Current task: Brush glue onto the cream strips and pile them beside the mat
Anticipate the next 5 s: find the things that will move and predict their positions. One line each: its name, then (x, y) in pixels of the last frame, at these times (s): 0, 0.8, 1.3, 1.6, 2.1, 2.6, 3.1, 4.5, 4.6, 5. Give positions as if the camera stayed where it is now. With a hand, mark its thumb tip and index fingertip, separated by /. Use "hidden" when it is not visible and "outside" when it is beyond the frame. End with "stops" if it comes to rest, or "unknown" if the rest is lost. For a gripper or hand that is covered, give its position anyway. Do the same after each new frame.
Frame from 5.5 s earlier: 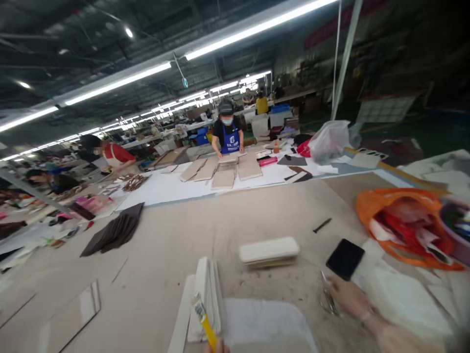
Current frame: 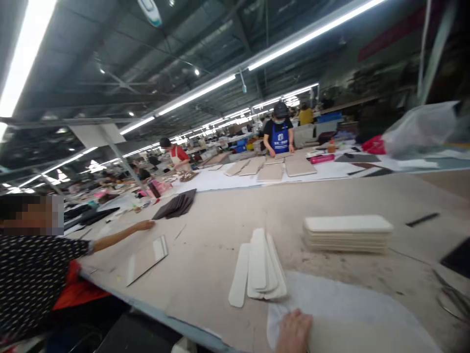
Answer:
yellow-handled glue brush: hidden hidden hidden hidden outside (344, 340) (387, 348) outside outside outside

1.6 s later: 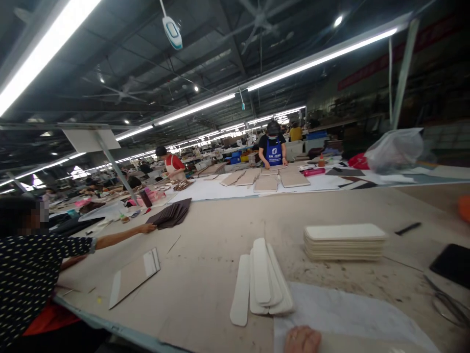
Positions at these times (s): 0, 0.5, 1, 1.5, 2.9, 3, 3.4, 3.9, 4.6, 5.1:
yellow-handled glue brush: hidden outside (355, 346) (398, 351) outside outside outside outside outside outside

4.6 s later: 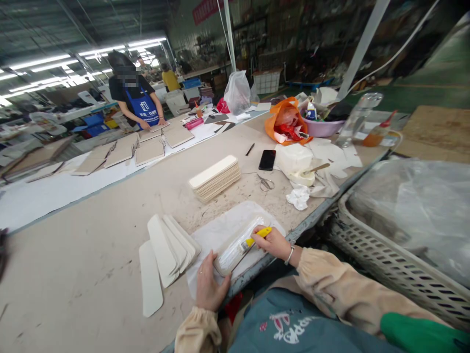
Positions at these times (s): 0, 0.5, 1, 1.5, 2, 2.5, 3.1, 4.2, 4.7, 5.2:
yellow-handled glue brush: (256, 237) (278, 217) (266, 231) (269, 229) (286, 217) (259, 243) (247, 250) hidden (297, 228) (295, 223)
left hand: (226, 273)/(213, 252) (226, 273)/(213, 253) (227, 273)/(213, 252) (225, 275)/(214, 255) (225, 276)/(212, 255) (224, 277)/(208, 256) (224, 274)/(208, 253) (163, 298)/(153, 291) (141, 311)/(148, 310) (138, 318)/(141, 314)
right hand: (253, 237)/(253, 240) (274, 215)/(274, 219) (264, 229)/(264, 232) (265, 224)/(265, 229) (291, 212)/(287, 214) (262, 239)/(260, 241) (246, 250)/(243, 250) unknown

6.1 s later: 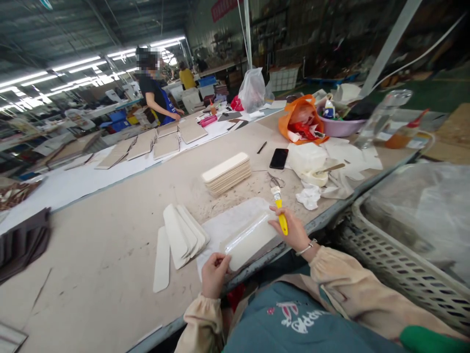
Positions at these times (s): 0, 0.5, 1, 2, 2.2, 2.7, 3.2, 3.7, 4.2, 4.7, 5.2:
yellow-handled glue brush: (280, 210) (267, 208) (266, 210) (265, 223) (276, 213) (278, 210) (278, 199) (293, 176) (295, 186) (292, 187) (288, 181)
beige rounded backing strip: (246, 235) (246, 235) (246, 235) (246, 235) (246, 235) (246, 235) (249, 229) (265, 210) (261, 232) (262, 232) (256, 226)
cream rounded strip: (251, 242) (244, 239) (244, 238) (243, 239) (247, 236) (248, 235) (250, 228) (264, 209) (261, 233) (262, 233) (256, 226)
left hand: (230, 256)/(228, 261) (225, 249)/(220, 247) (224, 250)/(219, 246) (229, 254)/(222, 246) (228, 255)/(222, 246) (229, 254)/(223, 246) (222, 248)/(215, 234) (228, 231)/(229, 219) (250, 256)/(249, 247) (252, 258)/(250, 249) (244, 251)/(244, 245)
right hand: (273, 222)/(277, 217) (261, 218)/(262, 212) (262, 218)/(259, 210) (263, 232)/(263, 231) (271, 222)/(271, 219) (273, 222)/(273, 215) (270, 211)/(279, 204) (287, 191)/(294, 180) (281, 195)/(291, 188) (281, 195)/(290, 189) (278, 190)/(286, 186)

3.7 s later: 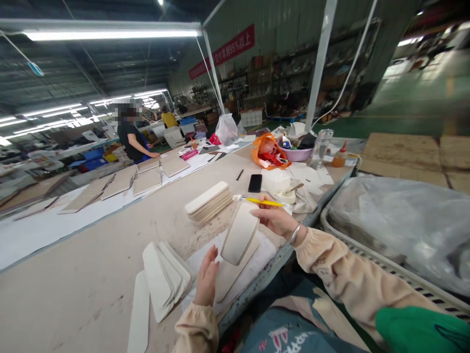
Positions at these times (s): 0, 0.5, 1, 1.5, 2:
yellow-handled glue brush: (259, 201) (265, 208) (264, 209) (260, 205) (239, 178)
beige rounded backing strip: (241, 233) (243, 256) (245, 256) (239, 251) (210, 207)
cream rounded strip: (240, 232) (243, 256) (244, 256) (239, 251) (210, 206)
left hand: (213, 261)/(214, 249) (236, 284)/(235, 275) (238, 285)/(236, 277) (230, 280)/(230, 274) (191, 217)/(187, 216)
right hand: (256, 214)/(262, 204) (255, 217)/(263, 210) (256, 217)/(263, 211) (253, 213)/(259, 209) (233, 183)/(237, 181)

